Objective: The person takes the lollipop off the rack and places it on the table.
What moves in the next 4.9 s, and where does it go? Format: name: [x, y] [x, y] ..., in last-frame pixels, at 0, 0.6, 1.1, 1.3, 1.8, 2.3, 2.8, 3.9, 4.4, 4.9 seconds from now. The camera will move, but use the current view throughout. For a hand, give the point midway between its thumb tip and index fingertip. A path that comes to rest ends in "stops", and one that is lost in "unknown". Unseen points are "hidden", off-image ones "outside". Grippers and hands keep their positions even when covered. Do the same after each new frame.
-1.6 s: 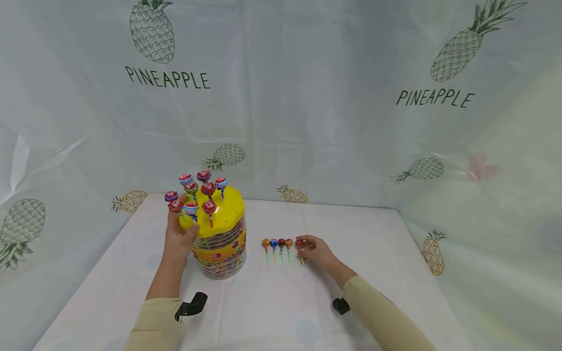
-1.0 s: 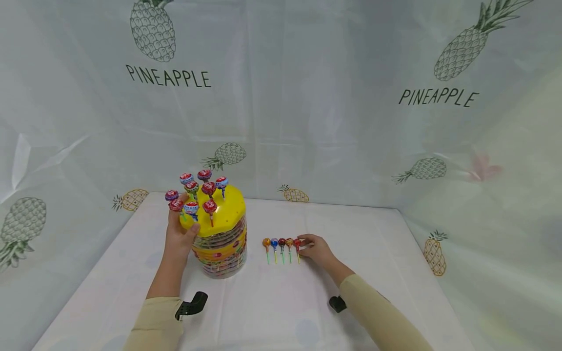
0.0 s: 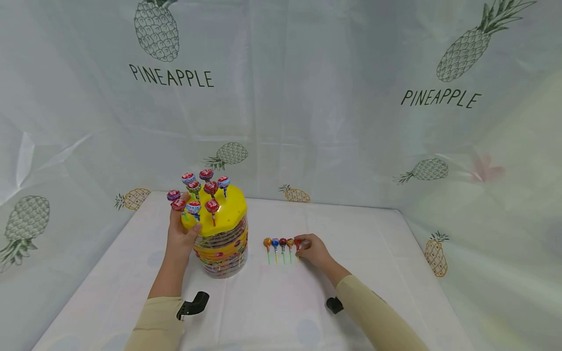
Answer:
blue lollipop: [224, 183] [224, 183] [224, 183] [224, 183] [224, 183] [223, 183] [234, 176] [289, 213] [301, 232] [306, 242]
right hand: [296, 249] [295, 238] [268, 219] [255, 210] [228, 198] [223, 197] [232, 186] [289, 219] [302, 236] [305, 244]

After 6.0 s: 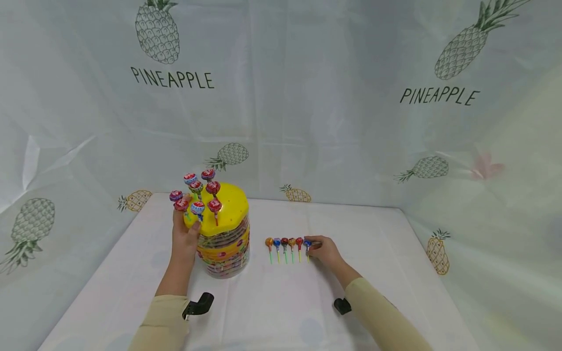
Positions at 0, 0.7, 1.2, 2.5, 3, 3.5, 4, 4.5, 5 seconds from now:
red lollipop with red stick: [215, 208] [215, 208] [215, 208] [215, 208] [215, 208] [215, 208] [212, 209] [217, 205] [256, 209]
right hand: [307, 249] [307, 249] [308, 248] [299, 226] [270, 209] [235, 212] [213, 225] [214, 219] [253, 214]

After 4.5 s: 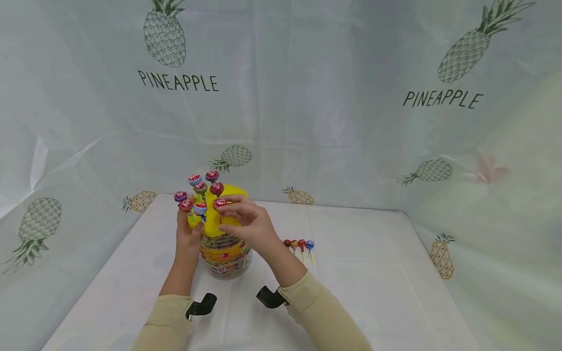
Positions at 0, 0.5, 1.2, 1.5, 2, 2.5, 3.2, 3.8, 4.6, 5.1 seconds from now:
red lollipop with red stick: [220, 206] [259, 210] [299, 231] [312, 236] [320, 243] [320, 246] stops
right hand: [218, 219] [256, 214] [299, 234] [312, 240] [321, 245] [321, 250] [319, 250] [319, 249] [290, 221] [255, 213]

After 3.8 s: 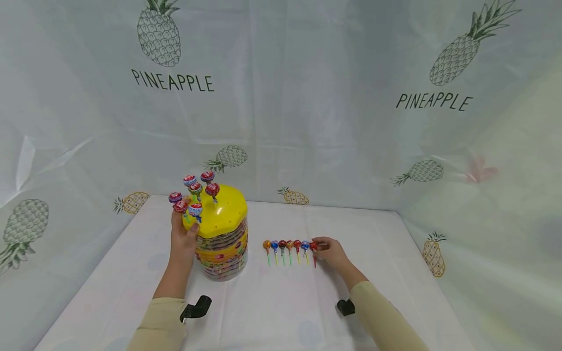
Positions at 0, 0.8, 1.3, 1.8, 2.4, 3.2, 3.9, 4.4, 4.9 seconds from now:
dark red lollipop: [212, 191] [212, 191] [212, 191] [212, 191] [211, 191] [228, 188] [264, 215] [274, 238] [274, 260]
right hand: [314, 249] [285, 221] [251, 213] [222, 207] [209, 204] [227, 197] [262, 224] [272, 247] [273, 267]

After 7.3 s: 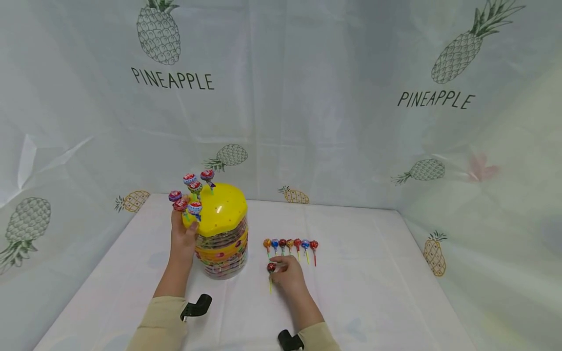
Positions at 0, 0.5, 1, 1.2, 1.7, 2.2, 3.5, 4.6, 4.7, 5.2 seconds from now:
purple lollipop with green stick: [207, 175] [207, 175] [207, 175] [207, 175] [207, 178] [207, 178] [271, 218] [284, 256] [284, 258] [283, 263]
left hand: [188, 206] [189, 207] [189, 208] [190, 208] [190, 207] [190, 208] [200, 204] stops
right hand: [270, 271] [265, 229] [241, 196] [225, 188] [205, 179] [205, 176] [270, 219] [283, 259] [283, 261] [284, 268]

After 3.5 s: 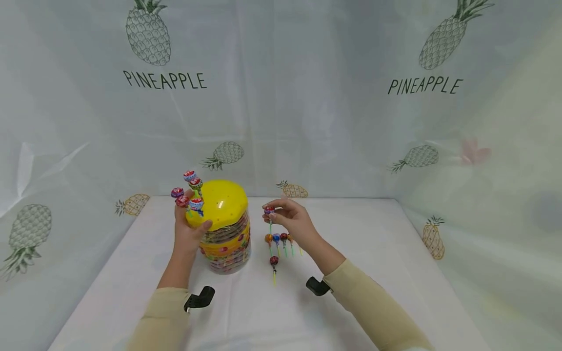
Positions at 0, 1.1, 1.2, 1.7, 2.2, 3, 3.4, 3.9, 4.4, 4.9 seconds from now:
purple lollipop with green stick: [269, 212] [284, 249] [284, 251] [284, 256] [282, 258] stops
right hand: [268, 213] [283, 252] [283, 255] [284, 261] [284, 261] [282, 263] [282, 263] [276, 239] [254, 205] [222, 183]

